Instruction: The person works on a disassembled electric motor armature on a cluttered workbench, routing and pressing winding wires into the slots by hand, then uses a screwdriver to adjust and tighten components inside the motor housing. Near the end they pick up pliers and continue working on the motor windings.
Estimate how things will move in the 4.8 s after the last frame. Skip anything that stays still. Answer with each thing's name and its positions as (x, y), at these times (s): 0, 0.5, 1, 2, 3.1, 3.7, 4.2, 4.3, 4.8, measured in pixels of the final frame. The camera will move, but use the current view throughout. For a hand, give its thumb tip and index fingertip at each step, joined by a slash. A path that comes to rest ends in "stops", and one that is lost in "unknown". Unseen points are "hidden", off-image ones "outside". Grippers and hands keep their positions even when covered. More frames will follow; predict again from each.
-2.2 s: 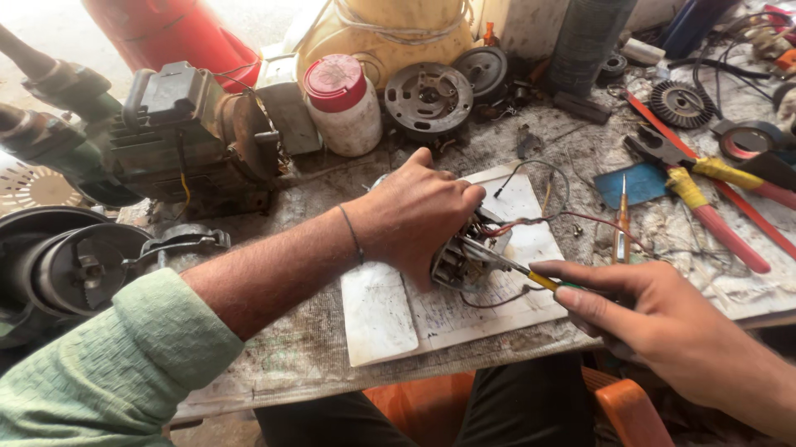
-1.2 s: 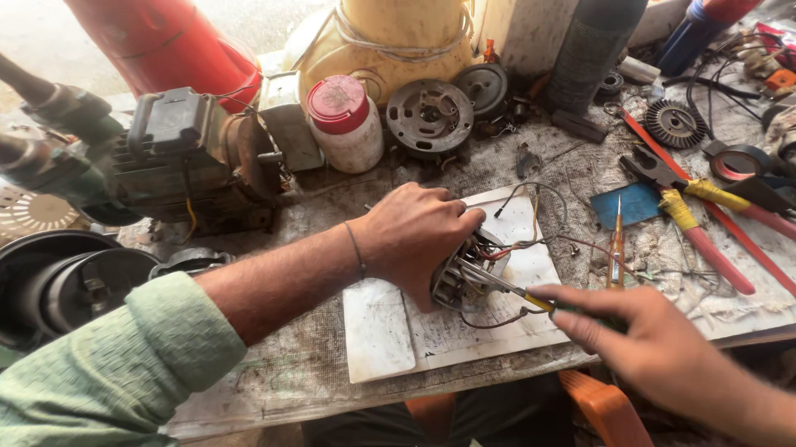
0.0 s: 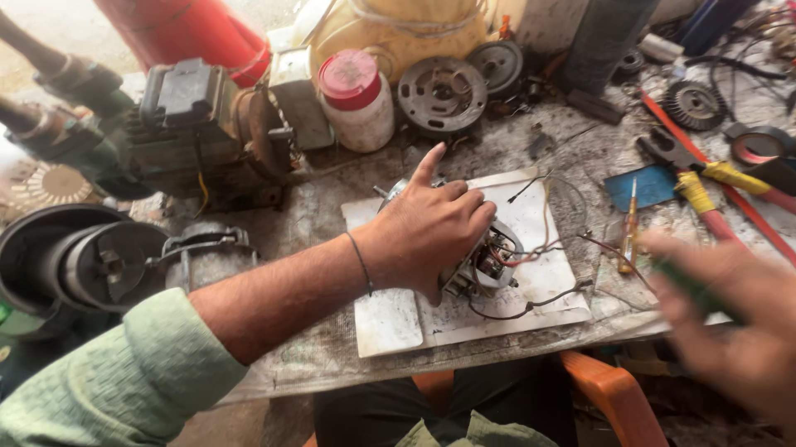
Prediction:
green-handled screwdriver with yellow collar: (659, 267) (578, 256) (571, 249) (569, 258) (564, 252) (568, 253) (567, 251) stops
left hand: (427, 295)/(473, 219) (426, 296)/(507, 206) (430, 289)/(497, 211) (448, 296)/(466, 220) (440, 300)/(485, 213) (442, 313)/(491, 207) (444, 312)/(493, 210) (444, 312)/(490, 211) (460, 310)/(460, 220)
right hand: (667, 282)/(648, 232) (604, 286)/(591, 247) (597, 279)/(589, 245) (580, 282)/(566, 250) (572, 281)/(571, 247) (577, 281)/(573, 248) (579, 279)/(570, 244) (576, 278)/(573, 245) (601, 286)/(553, 244)

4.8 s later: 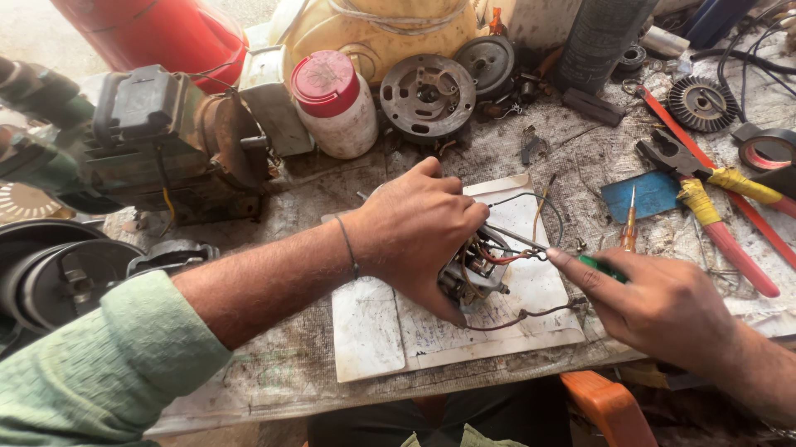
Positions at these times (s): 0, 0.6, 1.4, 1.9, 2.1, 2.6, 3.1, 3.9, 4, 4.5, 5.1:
small electric motor with loose wires: (460, 257) (457, 257) (457, 254) (458, 255) (458, 254) (456, 254) (456, 255) (449, 265) (449, 269) (446, 246) (446, 238)
green-handled screwdriver with yellow collar: (557, 256) (558, 259) (556, 258) (557, 260) (558, 260) (554, 259) (548, 255) (540, 264) (550, 269) (542, 255) (630, 247)
left hand: (448, 326)/(448, 230) (446, 320)/(449, 233) (442, 310)/(467, 227) (448, 315)/(469, 228) (445, 313)/(467, 227) (443, 314)/(468, 226) (442, 318)/(475, 216) (410, 307)/(441, 232) (406, 307)/(433, 235) (413, 299)/(443, 217) (415, 277)/(461, 191)
right hand: (599, 296)/(548, 253) (577, 274)/(555, 251) (568, 281)/(553, 248) (565, 289)/(553, 250) (570, 288)/(552, 245) (568, 291)/(545, 239) (568, 292)/(542, 241) (577, 309)/(546, 262) (564, 299)/(536, 259) (555, 277)/(540, 244) (615, 281)/(649, 244)

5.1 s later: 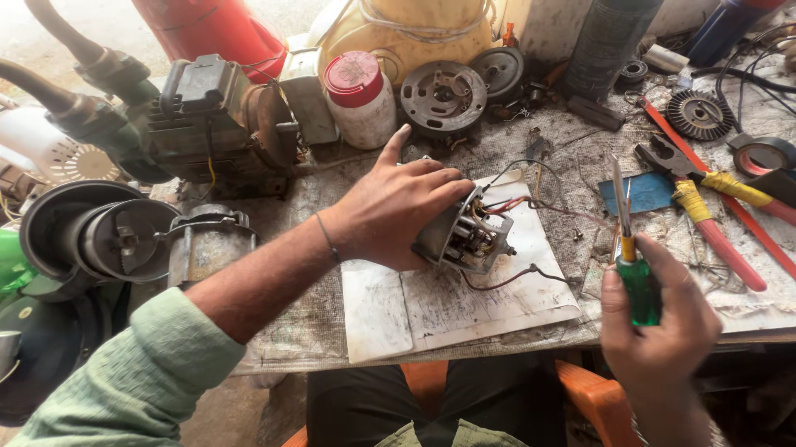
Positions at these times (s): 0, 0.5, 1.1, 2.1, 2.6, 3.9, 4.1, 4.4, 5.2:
small electric motor with loose wires: (453, 227) (470, 226) (464, 209) (469, 224) (463, 227) (456, 230) (455, 229) (456, 227) (449, 227)
green-handled screwdriver with yellow collar: (628, 246) (611, 227) (606, 222) (596, 221) (595, 228) (592, 227) (593, 228) (596, 228) (600, 190)
left hand: (422, 263)/(469, 184) (438, 259)/(495, 197) (440, 221)/(508, 181) (442, 269)/(475, 163) (431, 273)/(478, 176) (421, 275)/(468, 179) (418, 274)/(467, 175) (421, 274)/(469, 174) (434, 267)/(469, 184)
right hand: (613, 278)/(647, 244) (620, 269)/(646, 239) (612, 276)/(637, 245) (611, 275)/(633, 245) (623, 284)/(644, 259) (617, 283)/(638, 260) (618, 284)/(639, 262) (622, 287)/(644, 258) (639, 240)/(620, 206)

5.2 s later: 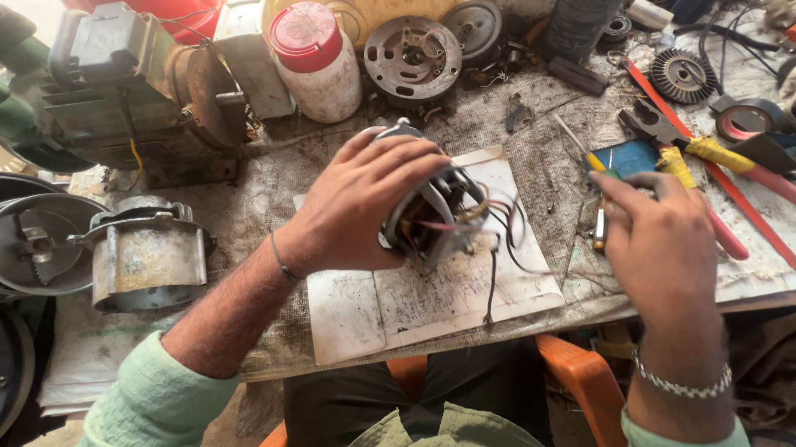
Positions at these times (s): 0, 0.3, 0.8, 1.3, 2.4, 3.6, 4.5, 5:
small electric motor with loose wires: (425, 209) (436, 211) (437, 194) (437, 194) (431, 180) (428, 190) stops
green-handled screwdriver with yellow collar: (596, 164) (576, 172) (576, 172) (576, 172) (576, 172) (589, 151) (532, 290) (523, 284)
small metal screw: (550, 209) (553, 207) (498, 207) hidden hidden hidden hidden hidden
left hand: (411, 251)/(446, 160) (415, 252)/(466, 168) (444, 235)/(437, 144) (439, 223)/(443, 144) (440, 228)/(453, 171) (434, 223)/(443, 206) (445, 217)/(439, 203) (447, 217)/(443, 201)
right hand: (618, 211)/(600, 176) (563, 218)/(565, 205) (513, 208)/(518, 188) (467, 220)/(466, 201) (453, 222)/(464, 205) (613, 190)/(631, 152) (566, 319)/(580, 290) (563, 327)/(559, 322)

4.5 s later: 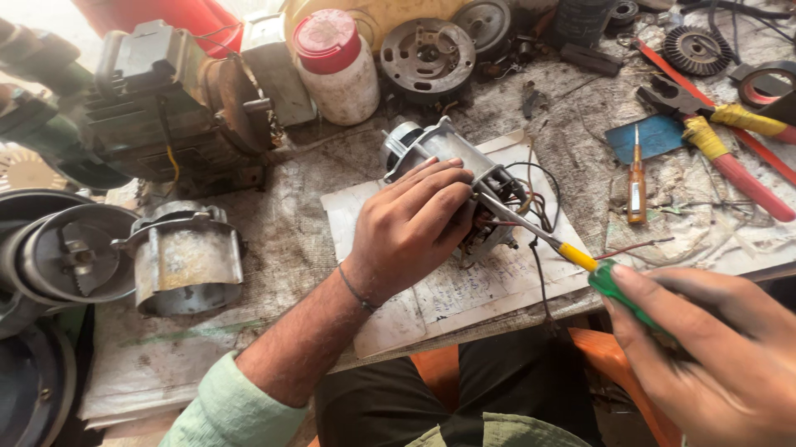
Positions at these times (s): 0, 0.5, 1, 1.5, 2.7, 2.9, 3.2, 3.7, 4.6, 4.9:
small electric motor with loose wires: (453, 178) (456, 177) (457, 177) (457, 178) (463, 175) (462, 174) (461, 175) (466, 179) (442, 174) (434, 170)
green-handled screwdriver with yellow collar: (577, 257) (563, 258) (564, 257) (562, 256) (555, 260) (563, 252) (560, 257) (556, 256) (560, 227) (559, 219)
left hand: (472, 204)/(467, 189) (474, 205)/(471, 186) (475, 206)/(471, 187) (470, 210)/(482, 186) (478, 208)/(488, 186) (480, 208)/(492, 185) (481, 210)/(491, 185) (477, 202)/(469, 144) (448, 197)/(431, 149) (447, 189)/(417, 141)
right hand: (609, 295)/(622, 261) (605, 306)/(602, 301) (599, 300)/(600, 273) (589, 290)/(600, 257) (563, 294)/(601, 259) (584, 275)/(603, 244) (577, 286)/(612, 263) (565, 288)/(593, 253) (550, 249)/(547, 205) (562, 241)/(580, 213)

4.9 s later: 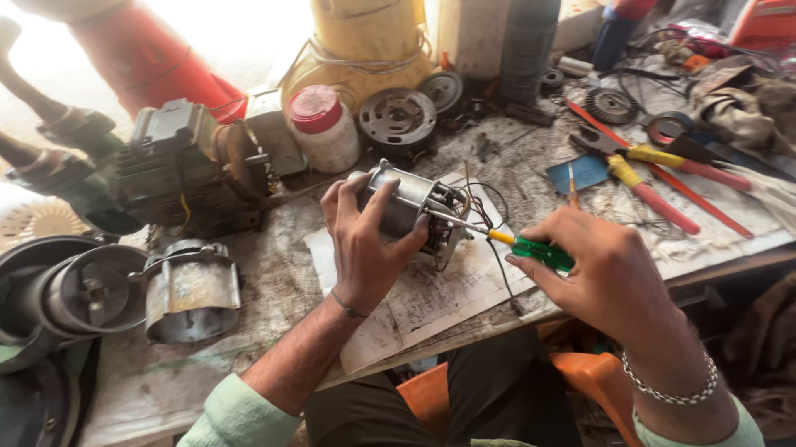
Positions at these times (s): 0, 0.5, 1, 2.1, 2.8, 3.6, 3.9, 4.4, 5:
small electric motor with loose wires: (408, 207) (404, 207) (406, 205) (428, 198) (412, 203) stops
green-handled screwdriver with yellow collar: (501, 237) (499, 226) (498, 231) (543, 209) (512, 223) (503, 235) (510, 235) (513, 234) (501, 236)
left hand: (420, 223)/(392, 183) (418, 221)/(391, 184) (419, 222)/(396, 184) (434, 202)/(418, 166) (428, 221)/(401, 183) (423, 226)/(404, 188) (424, 225)/(407, 189) (424, 228)/(412, 189) (424, 223)/(412, 184)
right hand: (518, 261)/(530, 236) (512, 250)/(519, 221) (514, 240)/(506, 222) (559, 236)/(568, 220) (524, 240)/(527, 216) (527, 252)/(503, 233) (526, 252)/(519, 231) (535, 243)/(519, 226) (528, 250)/(500, 216)

